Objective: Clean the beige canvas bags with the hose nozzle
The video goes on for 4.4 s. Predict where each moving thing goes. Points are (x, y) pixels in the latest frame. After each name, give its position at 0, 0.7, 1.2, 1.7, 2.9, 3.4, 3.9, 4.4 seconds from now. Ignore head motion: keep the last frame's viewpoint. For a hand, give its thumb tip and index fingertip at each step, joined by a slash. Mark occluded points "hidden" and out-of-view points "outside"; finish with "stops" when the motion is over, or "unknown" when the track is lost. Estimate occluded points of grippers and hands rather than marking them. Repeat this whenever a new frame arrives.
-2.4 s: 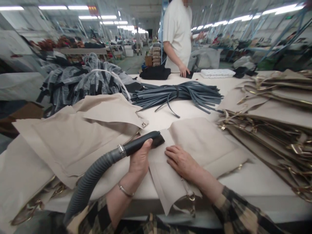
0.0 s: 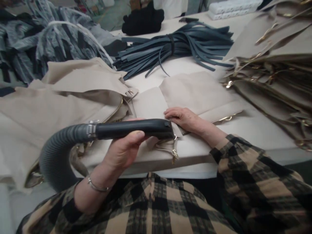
black vacuum nozzle with gray hose: (133, 129) (98, 138) (100, 144) (103, 153) hidden hidden (108, 134) (106, 150)
beige canvas bag: (184, 107) (174, 107) (173, 109) (169, 105) (167, 113) (167, 109) (166, 112) (164, 115)
left hand: (141, 132)/(139, 122) (93, 131)/(102, 127) (72, 149)/(107, 134) (83, 154)/(111, 144) unknown
right hand: (168, 119)/(163, 120) (150, 117)/(150, 111) (199, 131)/(189, 124) (191, 124)/(182, 121) (250, 107)/(235, 103) (198, 127)/(190, 124) unknown

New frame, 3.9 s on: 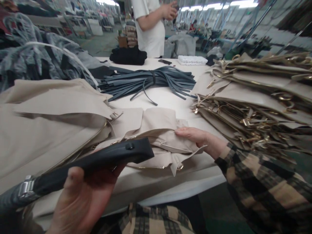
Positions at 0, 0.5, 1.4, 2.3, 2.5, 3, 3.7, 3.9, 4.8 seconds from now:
black vacuum nozzle with gray hose: (93, 164) (87, 184) (127, 154) (106, 157) (91, 152) (98, 175) (119, 168) (117, 168) (143, 168)
beige canvas bag: (150, 134) (149, 137) (151, 130) (150, 131) (149, 132) (149, 132) (146, 131) (144, 128) (142, 136)
left hand: (74, 165)/(101, 151) (84, 183)/(100, 166) (140, 149)/(133, 146) (117, 149)/(108, 148) (109, 144)/(99, 146) (114, 166)/(109, 158) (127, 165)/(125, 155) (127, 166)/(126, 155) (155, 167)/(151, 156)

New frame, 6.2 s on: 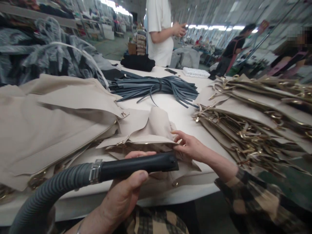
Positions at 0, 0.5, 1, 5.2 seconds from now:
black vacuum nozzle with gray hose: (137, 166) (104, 159) (118, 159) (1, 221)
beige canvas bag: (149, 136) (155, 146) (152, 141) hidden
left hand: (145, 169)/(145, 155) (113, 156)/(113, 148) (126, 159)/(124, 149) outside
right hand: (173, 148)/(168, 134) (153, 138)/(159, 142) (152, 138)/(154, 138) (137, 118)/(123, 100)

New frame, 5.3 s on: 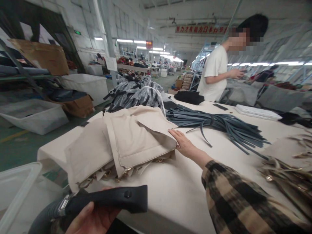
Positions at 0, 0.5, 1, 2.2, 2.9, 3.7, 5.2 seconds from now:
black vacuum nozzle with gray hose: (106, 200) (106, 196) (141, 175) (200, 165) (220, 171) (225, 170) (188, 194)
beige canvas bag: (140, 136) (185, 161) (206, 186) (207, 194) (200, 188) (202, 188) (220, 176)
left hand: (97, 198)/(101, 188) (90, 195)/(96, 181) (130, 169)/(135, 159) (207, 164)/(200, 162) (232, 174)/(220, 170) (234, 175)/(222, 169) (195, 198)/(192, 186)
right hand: (176, 143)/(168, 131) (229, 168)/(212, 165) outside/(194, 211) (207, 192)/(207, 195) (205, 201)/(205, 202) (206, 192)/(202, 188) (244, 210)/(249, 223)

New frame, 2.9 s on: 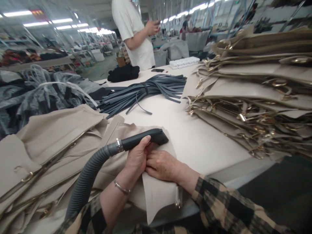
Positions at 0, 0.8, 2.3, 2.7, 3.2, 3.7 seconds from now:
black vacuum nozzle with gray hose: (143, 138) (144, 135) (90, 197) (122, 184) (119, 196) (137, 181)
beige canvas bag: (136, 164) (137, 163) (132, 147) (136, 148) (142, 147) (141, 141)
left hand: (150, 135)/(146, 136) (149, 135)/(144, 135) (91, 198)/(106, 179) (125, 185)/(128, 174) (123, 198)/(131, 179) (141, 183)/(144, 170)
right hand: (146, 170)/(148, 169) (147, 160)/(145, 159) (169, 155)/(174, 162) (172, 158)/(174, 159) (174, 155)/(176, 158) (174, 137)/(175, 132)

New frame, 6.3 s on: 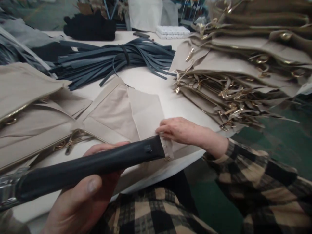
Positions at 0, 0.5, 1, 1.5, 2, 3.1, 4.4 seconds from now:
black vacuum nozzle with gray hose: (95, 166) (129, 171) (149, 163) (139, 168) (134, 160) (25, 147) (80, 125)
beige canvas bag: (127, 117) (128, 119) (130, 119) (131, 118) (131, 117) (126, 123) (131, 126)
left hand: (98, 168)/(110, 151) (146, 173)/(140, 155) (166, 168)/(155, 153) (155, 170)/(144, 154) (148, 160)/(141, 148) (17, 143)/(28, 141) (84, 120)/(80, 121)
right hand: (161, 136)/(159, 139) (149, 137)/(140, 128) (148, 136)/(139, 126) (148, 136)/(140, 126) (158, 120)/(160, 105) (136, 130)/(137, 132) (139, 129)/(135, 131)

